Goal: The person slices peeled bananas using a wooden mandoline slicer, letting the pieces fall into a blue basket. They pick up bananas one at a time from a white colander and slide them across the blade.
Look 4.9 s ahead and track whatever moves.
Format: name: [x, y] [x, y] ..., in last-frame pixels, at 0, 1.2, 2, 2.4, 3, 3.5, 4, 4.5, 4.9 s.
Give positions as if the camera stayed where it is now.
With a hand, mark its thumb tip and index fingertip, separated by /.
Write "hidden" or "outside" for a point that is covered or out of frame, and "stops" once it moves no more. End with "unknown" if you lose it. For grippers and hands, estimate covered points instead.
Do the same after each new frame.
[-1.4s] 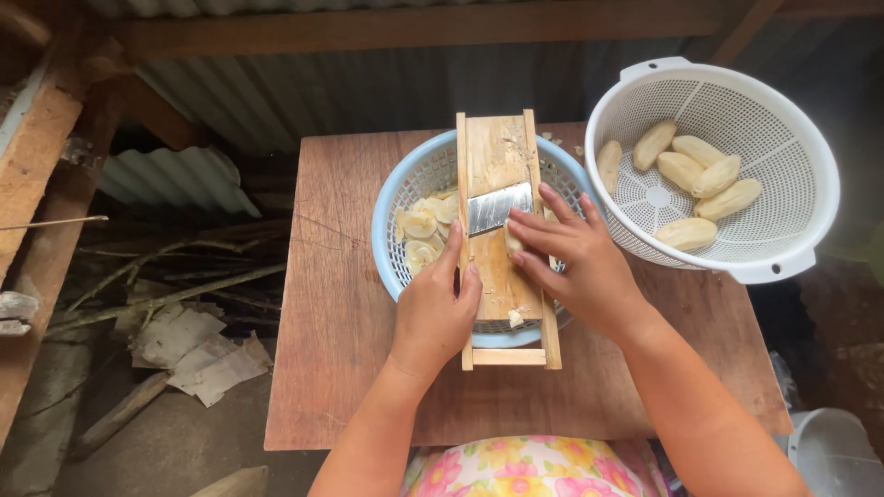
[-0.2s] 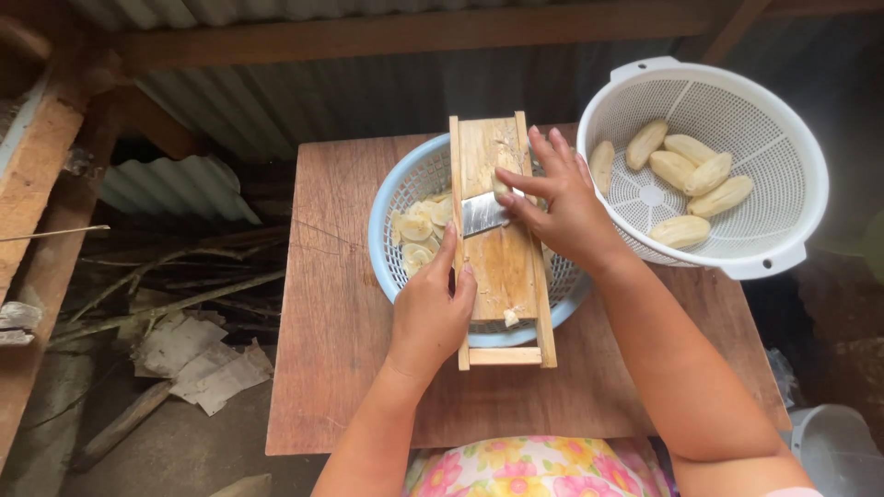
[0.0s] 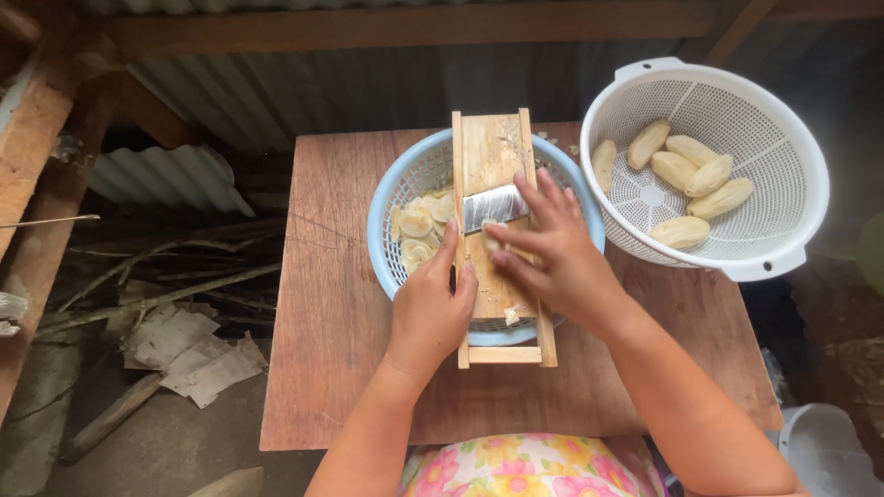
small peeled banana piece: [495, 242] [511, 237] [516, 249] [511, 243] [503, 190] [503, 218] [503, 249] [508, 207] [487, 241]
left hand: [467, 269]/[451, 219] [490, 273]/[482, 251] [437, 225]/[429, 221] [454, 241]/[427, 197] [460, 262]/[451, 222] [465, 265]/[437, 221] [458, 252]/[441, 217] [465, 253]/[448, 215] [465, 253]/[448, 216]
right hand: [499, 257]/[490, 229] [521, 253]/[511, 233] [525, 280]/[510, 251] [511, 258]/[502, 229] [502, 207]/[497, 180] [500, 302]/[484, 275] [506, 267]/[494, 241] [508, 223]/[503, 199] [492, 254]/[482, 231]

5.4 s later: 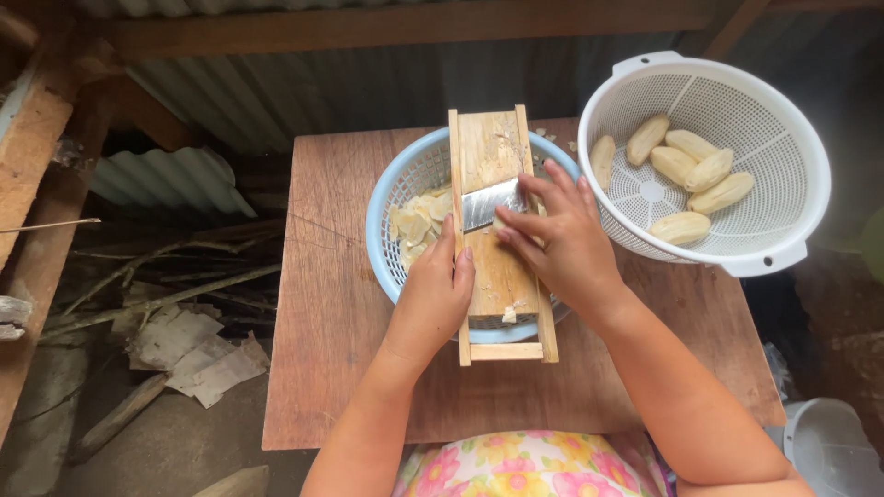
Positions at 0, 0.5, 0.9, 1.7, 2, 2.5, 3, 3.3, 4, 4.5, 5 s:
wooden mandoline slicer: [497, 235] [500, 234] [499, 233] [496, 233] [499, 232] [494, 230] [495, 231] [494, 231] [495, 232] [502, 238] [481, 220]
small peeled banana piece: [501, 225] [490, 207] [498, 232] [501, 196] [504, 229] [497, 190] [499, 218] hidden hidden hidden hidden
left hand: [465, 253]/[451, 214] [467, 250]/[452, 211] [466, 249]/[451, 210] [461, 249]/[447, 209] [465, 248]/[450, 210] [461, 247]/[445, 207] [461, 247]/[445, 208] [460, 247]/[444, 207] [462, 250]/[448, 211] [466, 255]/[452, 213] [447, 239]/[460, 209]
right hand: [502, 238]/[498, 215] [493, 222]/[486, 199] [501, 240]/[496, 217] [497, 203]/[494, 182] [505, 243]/[498, 218] [496, 198]/[491, 177] [502, 230]/[494, 208] [499, 201]/[496, 184] [501, 213]/[500, 199] [512, 116]/[508, 101] [569, 112]/[559, 113]

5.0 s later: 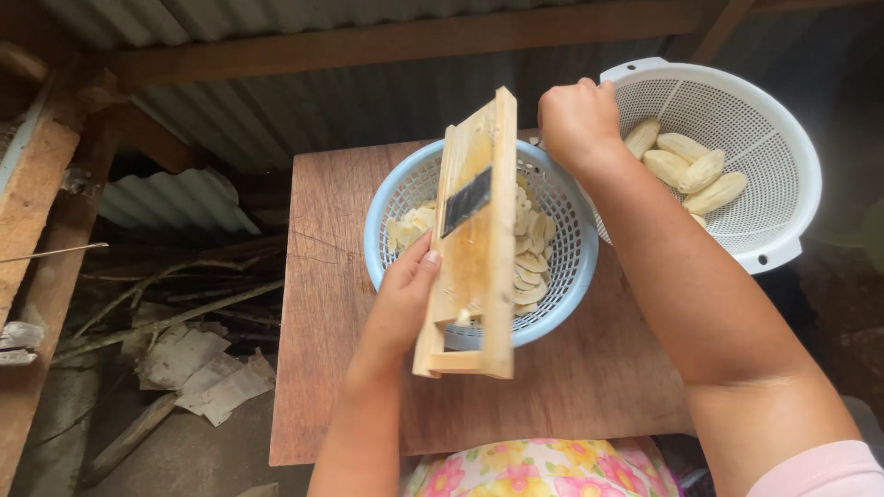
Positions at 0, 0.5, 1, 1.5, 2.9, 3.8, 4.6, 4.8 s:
wooden mandoline slicer: [470, 235] [451, 238] [447, 233] [488, 242] stops
whole peeled banana: [585, 169] [585, 169] [590, 161] [594, 155] [505, 242] [500, 237] [497, 226] [489, 198]
left hand: [437, 254]/[450, 225] [418, 255]/[438, 230] [407, 253]/[423, 224] [454, 256]/[445, 219] [455, 260]/[438, 220] stops
right hand: [553, 128]/[544, 130] [527, 193]/[510, 180] [584, 193]/[557, 181] [590, 168]/[602, 157] [509, 267]/[512, 231] [501, 259]/[510, 233] [500, 249]/[504, 225] [489, 216]/[496, 194]

